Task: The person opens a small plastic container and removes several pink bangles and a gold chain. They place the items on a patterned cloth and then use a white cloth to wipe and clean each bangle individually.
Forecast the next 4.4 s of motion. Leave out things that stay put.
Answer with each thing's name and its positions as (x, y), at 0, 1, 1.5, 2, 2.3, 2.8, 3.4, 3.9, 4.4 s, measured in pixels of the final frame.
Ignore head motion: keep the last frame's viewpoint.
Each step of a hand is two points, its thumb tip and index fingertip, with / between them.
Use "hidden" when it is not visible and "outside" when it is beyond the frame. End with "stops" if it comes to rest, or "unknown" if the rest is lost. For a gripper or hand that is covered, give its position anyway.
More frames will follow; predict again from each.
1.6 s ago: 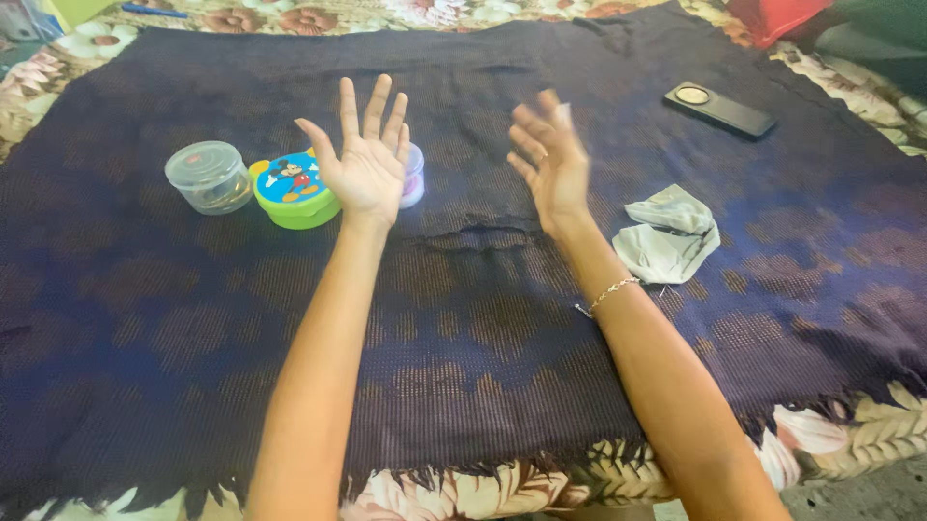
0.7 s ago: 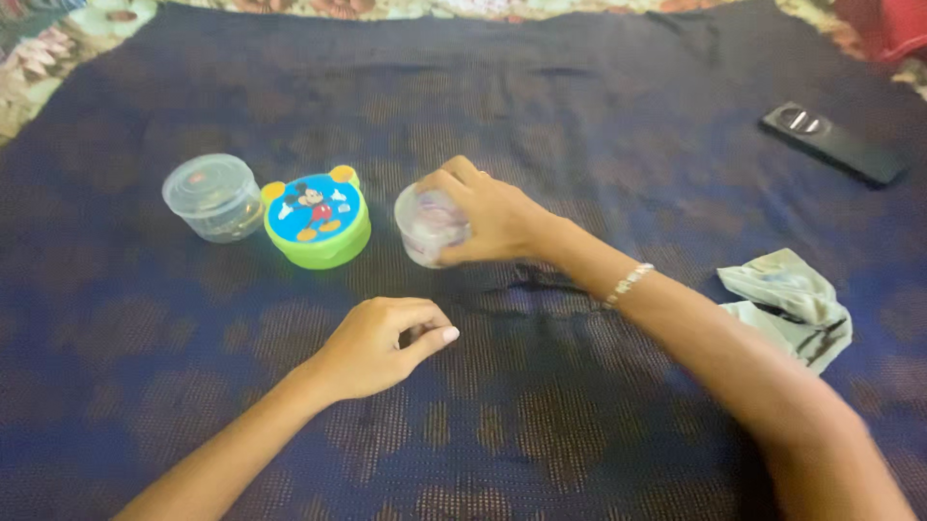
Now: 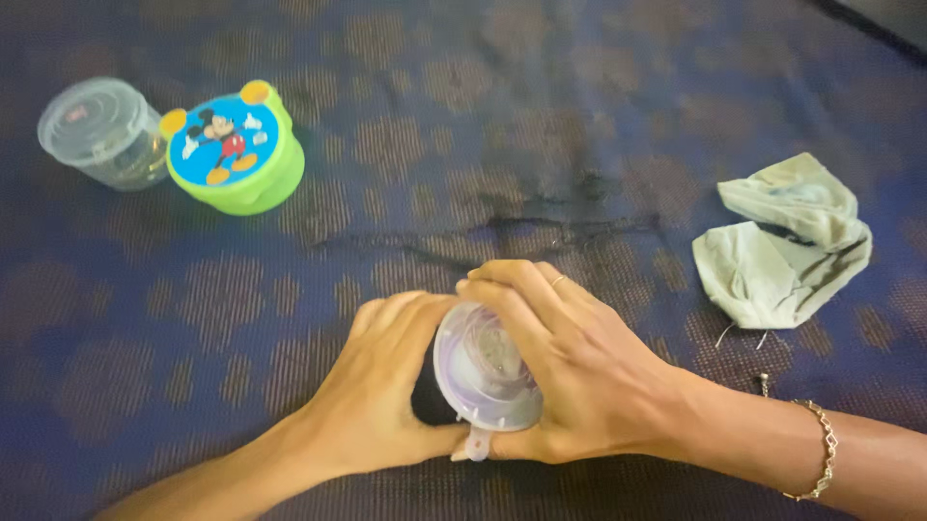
translucent purple plastic container: (485, 379) (502, 449) (502, 441) (492, 390) (487, 384) (486, 382) (482, 380) (491, 388) (485, 395)
clear round lid with tab: (492, 368) (532, 393) (577, 243) (528, 211) stops
thin pink bangle: hidden hidden hidden hidden hidden (494, 385) (639, 200) (630, 206) (630, 206)
left hand: (473, 435)/(463, 301) outside/(495, 379) outside/(496, 333) (483, 493)/(476, 305) (484, 482)/(476, 306) (482, 479)/(470, 305) (483, 475)/(470, 302) (488, 484)/(473, 309) (490, 491)/(473, 315)
right hand: (469, 449)/(465, 285) (569, 502)/(486, 315) (566, 175)/(561, 166) (537, 242)/(538, 186) (516, 429)/(504, 382) (546, 392)/(540, 370) (626, 224)/(638, 209) (575, 329)/(566, 288) (521, 442)/(508, 424)

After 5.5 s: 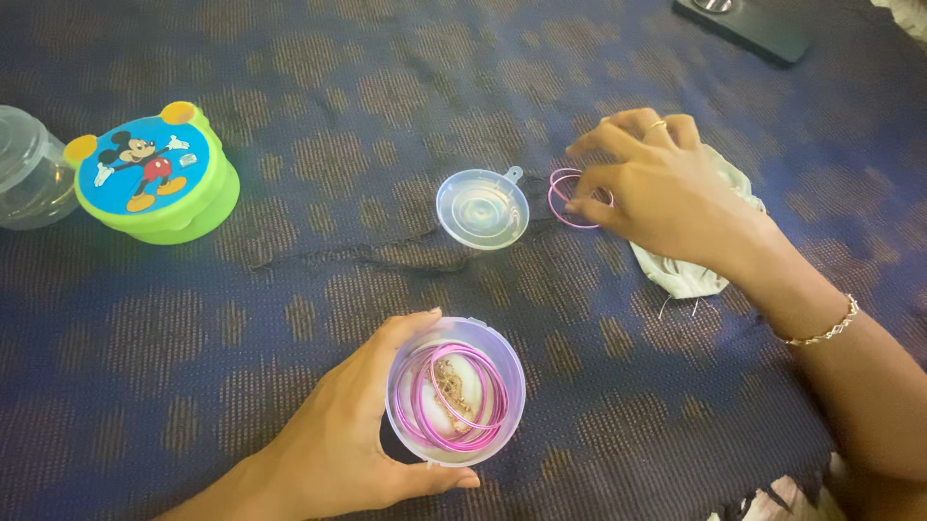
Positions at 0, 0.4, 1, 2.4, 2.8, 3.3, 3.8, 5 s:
translucent purple plastic container: (455, 391) (457, 393) (462, 394) (457, 391) (460, 392) (470, 410) (470, 406) (458, 397)
thin pink bangle: hidden hidden (456, 397) (584, 198) hidden hidden hidden hidden
thin pink bangle: hidden hidden hidden hidden hidden (461, 405) (463, 398) (588, 202)
left hand: (467, 484)/(437, 315) (466, 486)/(436, 316) (473, 491)/(440, 317) (467, 486)/(437, 315) (470, 487)/(439, 313) (486, 487)/(438, 338) (491, 479)/(435, 335) (468, 488)/(432, 324)
right hand: (579, 215)/(586, 195) (567, 229)/(570, 201) (496, 433)/(480, 396) (578, 226)/(588, 210) (559, 248)/(573, 228) (483, 463)/(477, 431) (473, 457)/(470, 425) (596, 228)/(594, 214)

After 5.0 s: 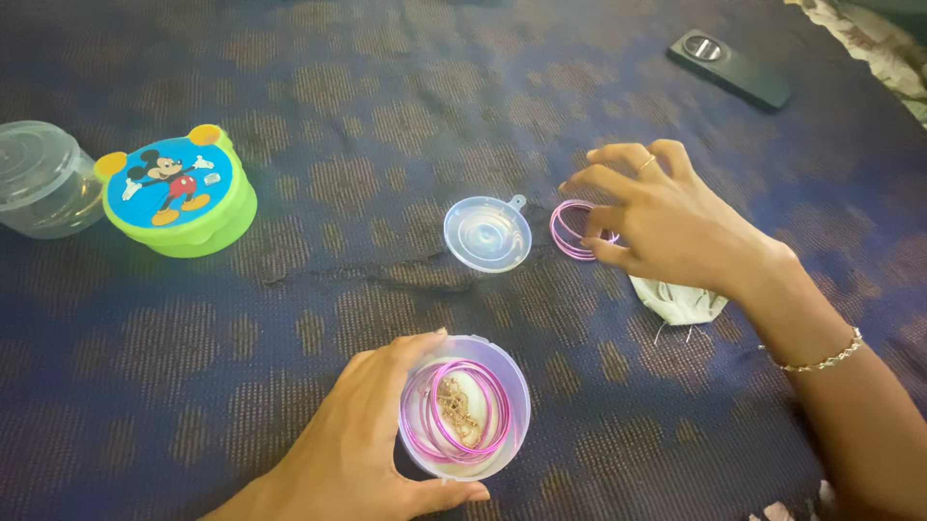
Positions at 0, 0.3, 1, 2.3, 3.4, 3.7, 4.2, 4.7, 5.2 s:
translucent purple plastic container: (463, 408) (464, 409) (468, 429) (465, 426) (462, 415) (461, 416) (463, 414) (475, 429) (482, 438)
thin pink bangle: hidden hidden hidden (464, 415) (589, 209) (582, 222) hidden hidden hidden
left hand: (472, 497)/(440, 337) (475, 500)/(441, 335) (477, 503)/(444, 356) (487, 495)/(442, 355) (475, 502)/(433, 349) (472, 502)/(432, 345) (476, 505)/(437, 345) (488, 495)/(446, 355) (489, 490)/(451, 368)
right hand: (593, 250)/(592, 238) (578, 255)/(574, 230) (498, 457)/(489, 432) (480, 485)/(462, 450) (597, 230)/(605, 215) (570, 263)/(592, 240) (572, 262)/(575, 233) (522, 392)/(510, 373) (492, 418)/(465, 406)

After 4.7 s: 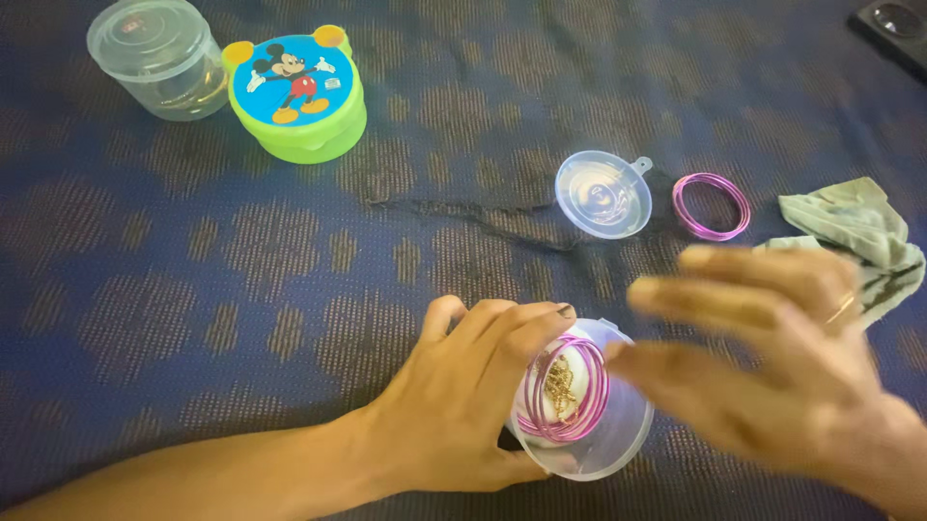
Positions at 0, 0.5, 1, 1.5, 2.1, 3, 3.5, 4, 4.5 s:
translucent purple plastic container: (582, 399) (585, 410) (570, 386) (559, 383) (554, 379) (571, 389) stops
stack of pink bangles: (711, 207) (711, 207) (711, 207) (711, 207) (712, 205) (715, 206) (779, 200) (737, 246) (690, 254)
thin pink bangle: hidden hidden (601, 384) (731, 167) (706, 203) hidden hidden hidden hidden
left hand: (568, 466)/(562, 317) (567, 462)/(562, 332) (552, 463)/(550, 309) (546, 465)/(536, 304) (543, 461)/(529, 300) (633, 233)/(620, 195) (725, 202)/(716, 208) (718, 239)/(703, 249) (712, 251)/(703, 265)
right hand: (631, 373)/(628, 351) (585, 391)/(562, 374) (635, 371)/(623, 339) (763, 152)/(757, 142) (716, 189)/(720, 172) (712, 179)/(701, 158) (750, 197)/(763, 144) (705, 227)/(709, 177) (725, 267)/(698, 195)

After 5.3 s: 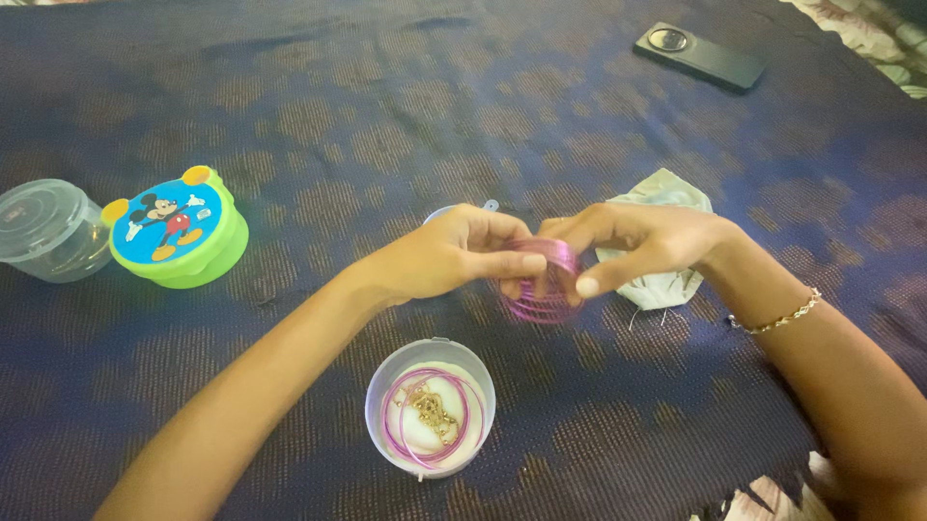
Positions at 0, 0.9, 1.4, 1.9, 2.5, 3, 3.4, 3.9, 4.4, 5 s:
stack of pink bangles: (539, 279) (535, 238) (554, 141) (553, 223) (560, 230) stops
thin pink bangle: hidden hidden hidden hidden hidden hidden hidden (295, 302) (324, 278) (282, 292)
left hand: (536, 264)/(544, 269) (515, 265)/(516, 237) (487, 208)/(488, 183) (485, 212)/(485, 194) (498, 227)/(495, 214) (422, 385)/(414, 380) (419, 391)/(411, 386) (296, 261)/(271, 250) (319, 248)/(312, 240) (440, 435)/(434, 423)
right hand: (582, 299)/(565, 302) (577, 261)/(554, 249) (563, 172)/(561, 160) (563, 254)/(559, 243) (582, 252)/(565, 224) (497, 367)/(496, 342) (495, 371)/(496, 344) (502, 370)/(491, 342) stops

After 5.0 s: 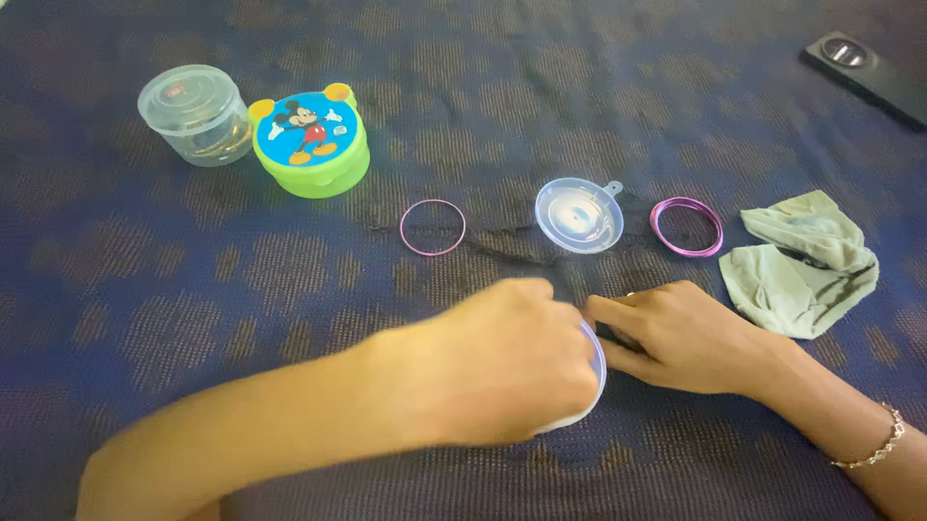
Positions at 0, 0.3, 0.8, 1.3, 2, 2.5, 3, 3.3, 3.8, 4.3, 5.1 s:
thin pink bangle: hidden hidden hidden (489, 205) (440, 226) (443, 233) (428, 222) stops
left hand: (538, 399)/(536, 386) (527, 396)/(524, 390) (516, 402)/(522, 386) (465, 231)/(436, 216) (421, 231)/(420, 219) (431, 264)/(428, 230) (539, 400)/(524, 385) (528, 402)/(529, 390) (512, 412)/(519, 396) (511, 390)/(517, 379) (501, 338)/(475, 321)

